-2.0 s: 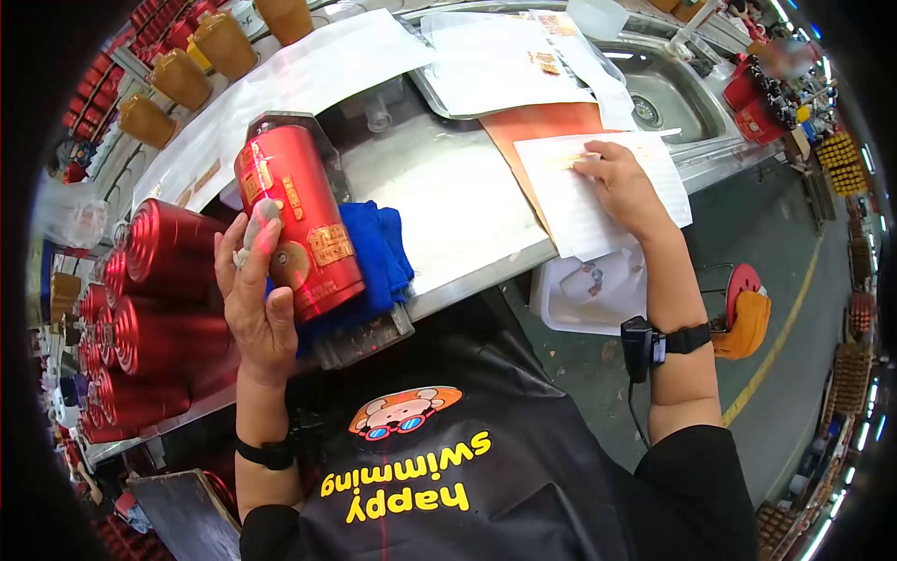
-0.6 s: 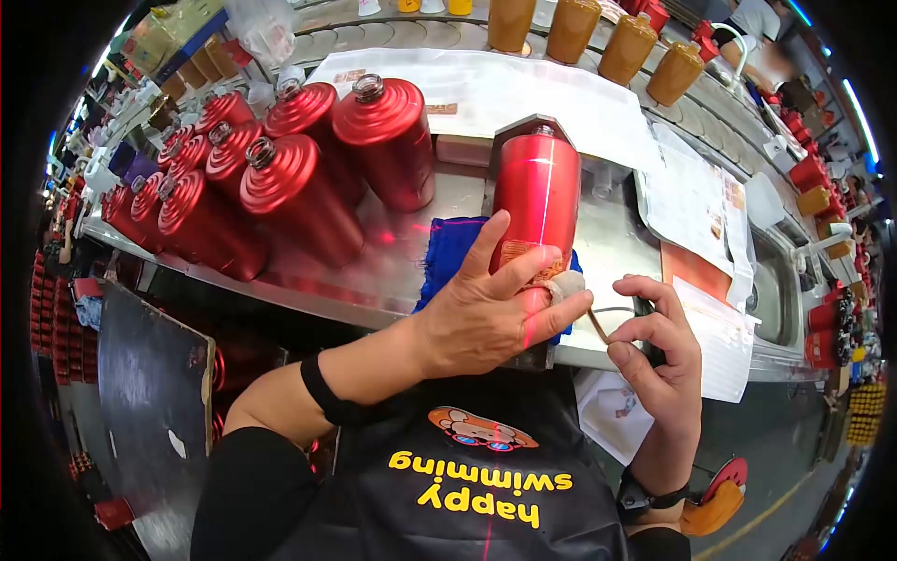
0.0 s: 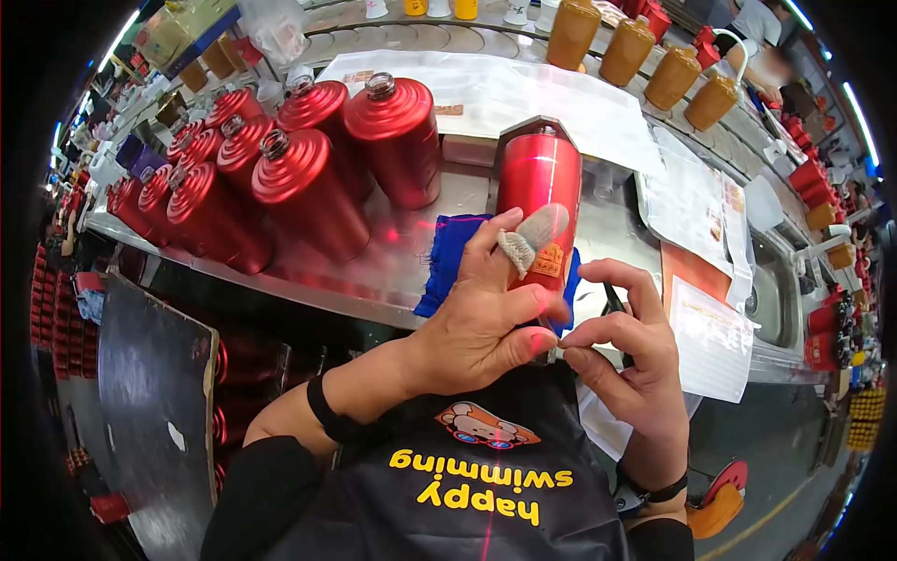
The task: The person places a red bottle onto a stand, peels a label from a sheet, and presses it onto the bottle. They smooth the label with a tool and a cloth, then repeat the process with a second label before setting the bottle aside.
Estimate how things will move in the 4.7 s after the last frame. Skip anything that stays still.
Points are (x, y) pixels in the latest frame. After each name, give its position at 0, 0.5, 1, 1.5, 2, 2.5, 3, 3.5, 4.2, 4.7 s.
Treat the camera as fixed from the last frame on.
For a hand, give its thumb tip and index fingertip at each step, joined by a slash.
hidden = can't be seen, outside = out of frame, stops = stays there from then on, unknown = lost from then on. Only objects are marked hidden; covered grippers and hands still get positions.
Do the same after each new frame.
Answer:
thin gold label strip: (552, 334) (532, 309) (540, 307) (546, 307) (544, 306) (570, 314) (543, 308) (562, 312) stops
green plastic scraper: (615, 309) (594, 324) (604, 321) (611, 323) (609, 322) (607, 324) (607, 326) (612, 320) stops
left hand: (553, 340)/(552, 301) (501, 302)/(488, 293) (503, 292)/(480, 261) (516, 291)/(486, 250) (505, 289)/(481, 249) (564, 334)/(565, 260) (497, 321)/(500, 290) (519, 340)/(542, 334) (529, 335)/(548, 330) (523, 329)/(549, 329)
right hand: (569, 352)/(577, 340) (562, 322)/(569, 320) (571, 316)/(580, 315) (578, 316)/(585, 316) (578, 315)/(583, 315) (577, 318)/(582, 316) (575, 322)/(584, 321) (580, 323)/(591, 321) stops

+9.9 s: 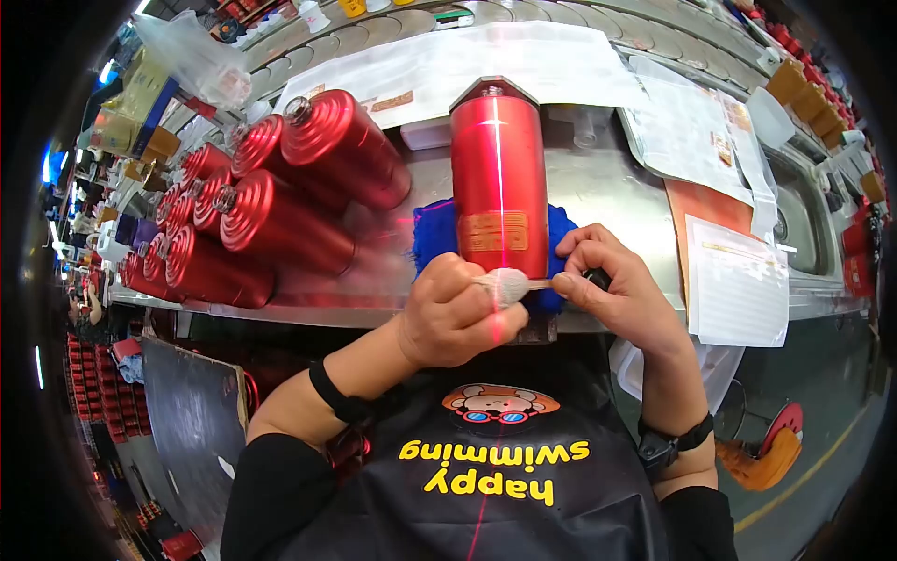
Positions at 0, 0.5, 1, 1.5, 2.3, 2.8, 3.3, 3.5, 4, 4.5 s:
thin gold label strip: (538, 285) (535, 285) (535, 285) (536, 284) hidden hidden (519, 285) (521, 285) (533, 284) (498, 287)
green plastic scraper: (596, 279) (594, 279) (592, 279) (592, 279) (591, 277) (591, 280) (587, 310) (573, 314) (588, 302) (559, 277)
left hand: (510, 320)/(523, 314) (504, 321)/(517, 319) (506, 321)/(516, 319) (508, 320)/(518, 316) (523, 318)/(531, 315) (516, 310)/(542, 302) (499, 287)/(484, 238) (497, 275)/(495, 245) (502, 295)/(521, 284) (476, 289)/(473, 234)
right hand: (557, 285)/(572, 285) (554, 284)/(570, 284) (552, 285)/(568, 285) (552, 285)/(568, 285) (550, 284)/(566, 283) (552, 284)/(566, 281) (586, 285)/(574, 260) (570, 290)/(558, 267) (585, 290)/(564, 263) (518, 297)/(536, 285)

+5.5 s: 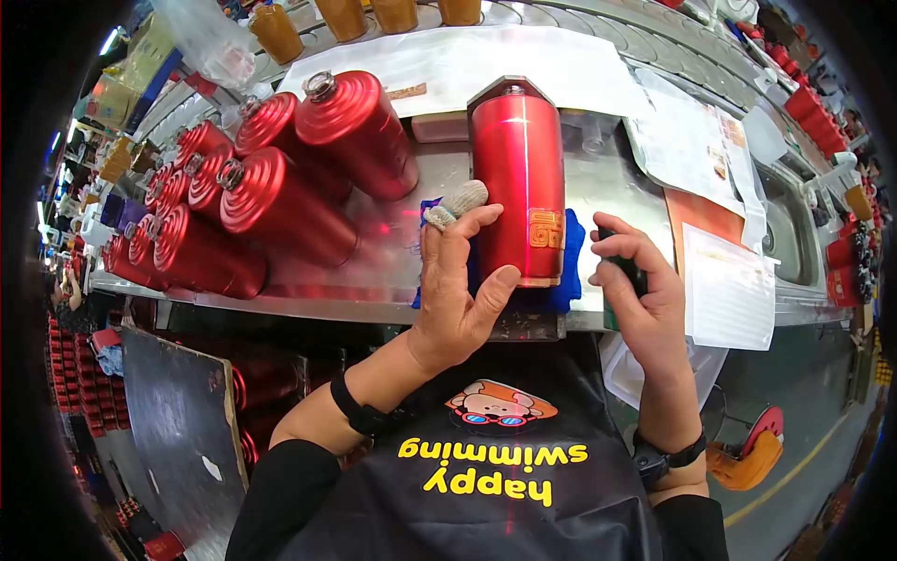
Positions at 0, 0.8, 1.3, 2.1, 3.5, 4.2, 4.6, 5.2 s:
red bottle with gold lettering: (519, 187) (527, 185) (527, 184) (526, 186) (520, 172) (523, 168) (519, 165) (525, 191)
thin gold label strip: (537, 282) (512, 281) (509, 281) (521, 282) (526, 213) (530, 184) (522, 181) (682, 293)
green plastic scraper: (618, 278) (584, 317) (587, 315) (611, 314) (626, 333) (533, 340) (540, 344) (771, 325)
left hand: (516, 272)/(493, 211) (535, 271)/(512, 198) (530, 275)/(511, 199) (409, 282)/(401, 259) (512, 236)/(445, 155) (501, 212)/(443, 144) (493, 213)/(440, 147) (534, 292)/(490, 199)
right hand: (601, 266)/(596, 253) (586, 293)/(575, 275) (588, 291)/(577, 275) (614, 289)/(604, 268) (613, 294)/(596, 296) (500, 278)/(476, 268) (515, 293)/(499, 281) (785, 313)/(778, 313)

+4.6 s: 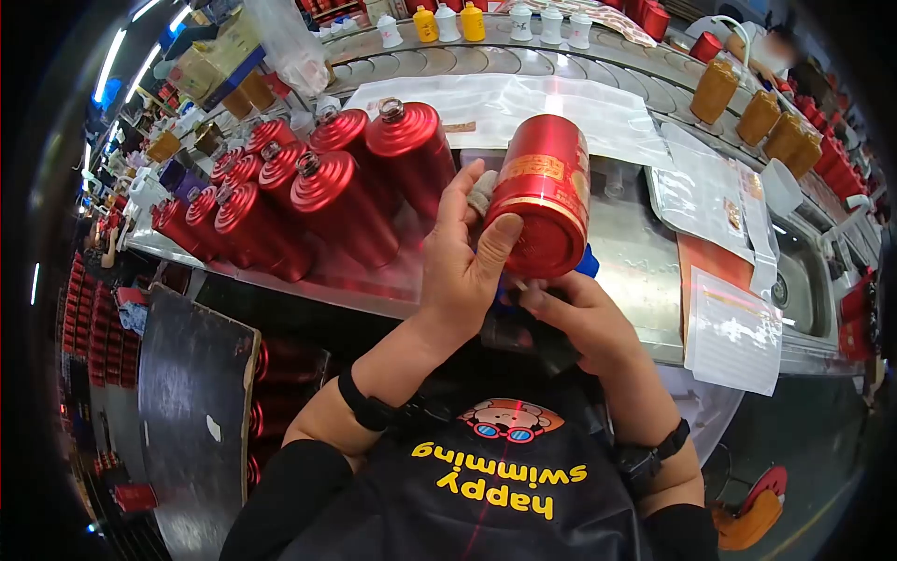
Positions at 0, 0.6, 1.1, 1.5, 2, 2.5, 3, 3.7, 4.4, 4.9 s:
red bottle with gold lettering: (541, 194) (550, 219) (541, 220) (538, 222) (542, 222) (554, 223) (545, 221) (544, 220) (545, 212) (540, 199)
thin gold label strip: (541, 205) (671, 308) (805, 258) hidden hidden hidden hidden hidden hidden hidden
thin gold label strip: hidden hidden (730, 311) (730, 311) (730, 311) (712, 302) (715, 299) (718, 302) (643, 302) (624, 309)
green plastic scraper: (544, 341) (755, 339) hidden hidden hidden hidden hidden hidden (679, 297) (654, 304)
left hand: (514, 219)/(481, 171) (545, 301)/(516, 219) (531, 302)/(496, 226) (528, 306)/(485, 227) (529, 299)/(494, 223) (544, 299)/(512, 221) (534, 303)/(496, 223) (532, 303)/(498, 226) (543, 300)/(507, 217) (551, 300)/(560, 243)
right hand: (526, 292)/(516, 286) (768, 328)/(762, 329) (833, 275)/(832, 283) (789, 321)/(789, 319) (782, 295)/(782, 290) (724, 297)/(733, 283) (732, 291)/(728, 276) (731, 302)/(731, 289) (654, 296)/(658, 292) (627, 303)/(631, 302)

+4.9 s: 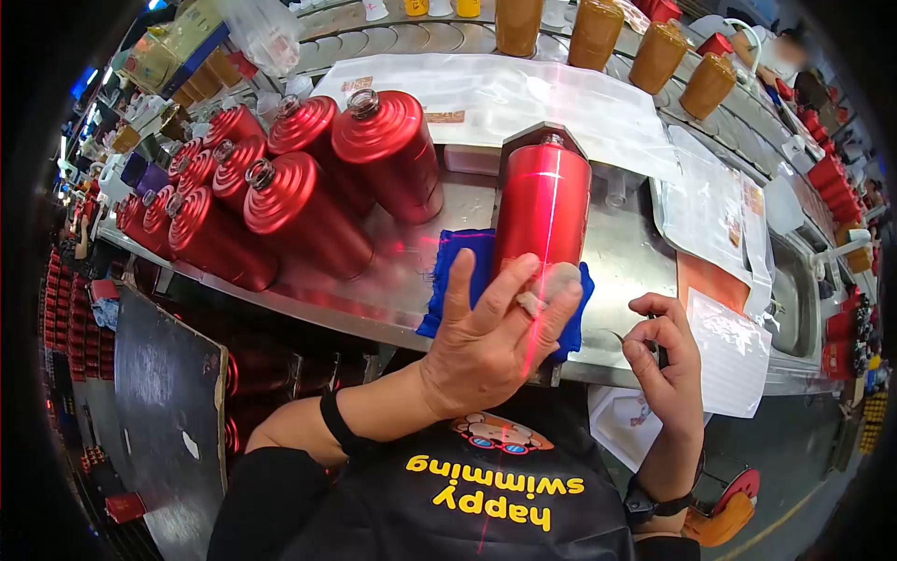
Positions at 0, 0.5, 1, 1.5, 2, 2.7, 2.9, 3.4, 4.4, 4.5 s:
red bottle with gold lettering: (542, 224) (536, 247) (536, 248) (536, 247) (534, 244) (536, 245) (534, 247) (541, 244) stops
thin gold label strip: (618, 338) (569, 362) (545, 336) (540, 333) (541, 329) (542, 328) (547, 332) (557, 333) stops
green plastic scraper: (656, 351) (618, 358) (602, 355) (593, 353) (596, 354) (603, 351) (602, 351) (603, 345) stops
left hand: (546, 340)/(564, 283) (530, 362)/(533, 289) (514, 344)/(503, 329) (506, 334)/(492, 322) (504, 322)/(481, 296) (494, 319)/(477, 295) (493, 345)/(493, 337) (518, 370)/(529, 369) (521, 363)/(532, 361) (524, 363)/(536, 362)
right hand: (627, 346)/(632, 345) (577, 374)/(584, 367) (556, 351)/(565, 337) (551, 348)/(560, 345) (557, 343)/(566, 342) (564, 342)/(572, 340) (564, 345)/(572, 341) (567, 347)/(576, 341) (571, 349)/(583, 345) (571, 349)/(583, 345)

